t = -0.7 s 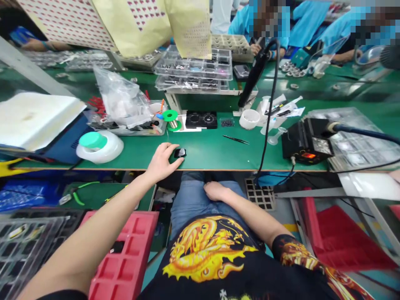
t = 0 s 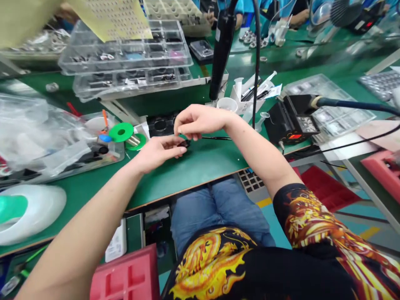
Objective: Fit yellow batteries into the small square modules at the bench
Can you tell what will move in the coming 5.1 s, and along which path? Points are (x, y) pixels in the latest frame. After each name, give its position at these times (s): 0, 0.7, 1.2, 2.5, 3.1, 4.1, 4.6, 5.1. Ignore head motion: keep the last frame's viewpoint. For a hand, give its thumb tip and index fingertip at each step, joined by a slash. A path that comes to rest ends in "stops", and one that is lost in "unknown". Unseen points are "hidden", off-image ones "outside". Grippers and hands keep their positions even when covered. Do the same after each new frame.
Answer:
right hand: (180, 135)/(180, 138) (184, 141)/(184, 142) (183, 146)/(183, 146) (186, 141)/(185, 147) (190, 145)/(185, 149) (193, 144)/(192, 147) (189, 140)/(187, 141) (190, 141)/(188, 144)

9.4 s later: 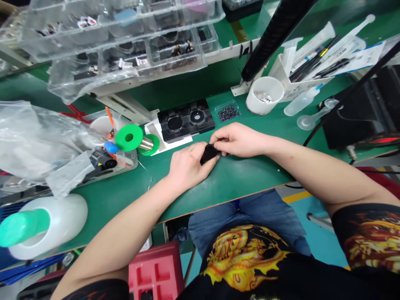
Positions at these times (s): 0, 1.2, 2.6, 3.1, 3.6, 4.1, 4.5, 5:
right hand: (218, 148)/(215, 153) (218, 148)/(215, 153) (218, 148)/(215, 153) (214, 146)/(212, 149) (209, 148)/(213, 148) stops

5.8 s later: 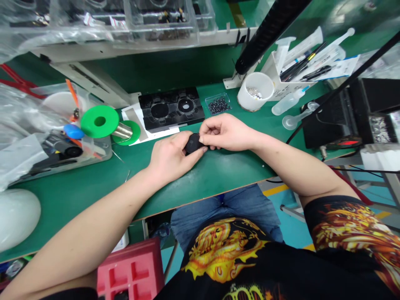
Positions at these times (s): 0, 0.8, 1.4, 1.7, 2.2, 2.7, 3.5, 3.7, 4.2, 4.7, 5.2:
black square smartwatch module: (193, 142) (186, 138) (186, 142) (185, 142) (190, 142) (189, 147) (195, 147) stops
small yellow-edged battery: hidden (190, 140) (190, 143) (189, 144) (203, 152) (200, 145) (202, 137) (205, 138) (211, 132) stops
left hand: (203, 149)/(194, 142) (205, 150)/(198, 146) (204, 154)/(201, 154) (203, 153)/(200, 155) (202, 153)/(194, 161) (196, 127)/(200, 147) (199, 130)/(207, 144) (200, 130)/(206, 147) (200, 131)/(204, 151) stops
right hand: (198, 142)/(204, 142) (197, 158)/(188, 137) (193, 159)/(189, 142) (193, 159)/(191, 144) (196, 155)/(204, 153) (197, 148)/(197, 152) (201, 144)/(197, 143) (200, 145)/(200, 147) (203, 143)/(200, 143) (202, 143)/(203, 141) (202, 141)/(204, 139)

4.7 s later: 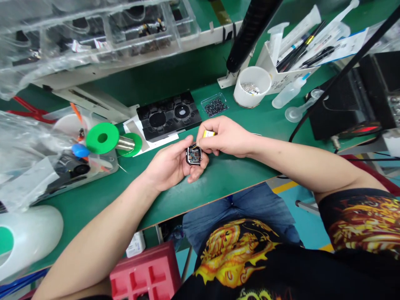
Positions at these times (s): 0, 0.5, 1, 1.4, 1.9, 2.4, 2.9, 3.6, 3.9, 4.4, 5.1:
black square smartwatch module: (194, 155) (194, 155) (193, 156) (190, 155) (191, 156) (192, 156) (189, 161) stops
left hand: (196, 137)/(207, 155) (196, 136)/(206, 156) (197, 137)/(207, 157) (196, 137)/(204, 158) (196, 137)/(204, 158) (197, 136)/(206, 158) (195, 137)/(209, 163) stops
right hand: (201, 147)/(201, 145) (201, 146)/(202, 143) (198, 144)/(200, 144) (197, 143)/(198, 143) (196, 143)/(197, 144) (197, 145)/(198, 146) (195, 150)/(199, 150) (195, 150)/(198, 150) (193, 150)/(197, 150) (193, 153)/(197, 152) (192, 154)/(197, 151)

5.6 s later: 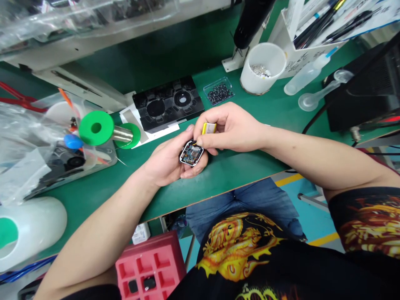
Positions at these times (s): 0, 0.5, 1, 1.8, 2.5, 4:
small yellow-edged battery: (209, 128) (210, 130) (203, 133) (201, 141) (201, 145) (198, 147)
right hand: (195, 146)/(199, 144) (197, 146)/(198, 144) (200, 136)/(194, 143) (200, 145)/(192, 149) (199, 149)/(195, 150) (198, 150)/(191, 147)

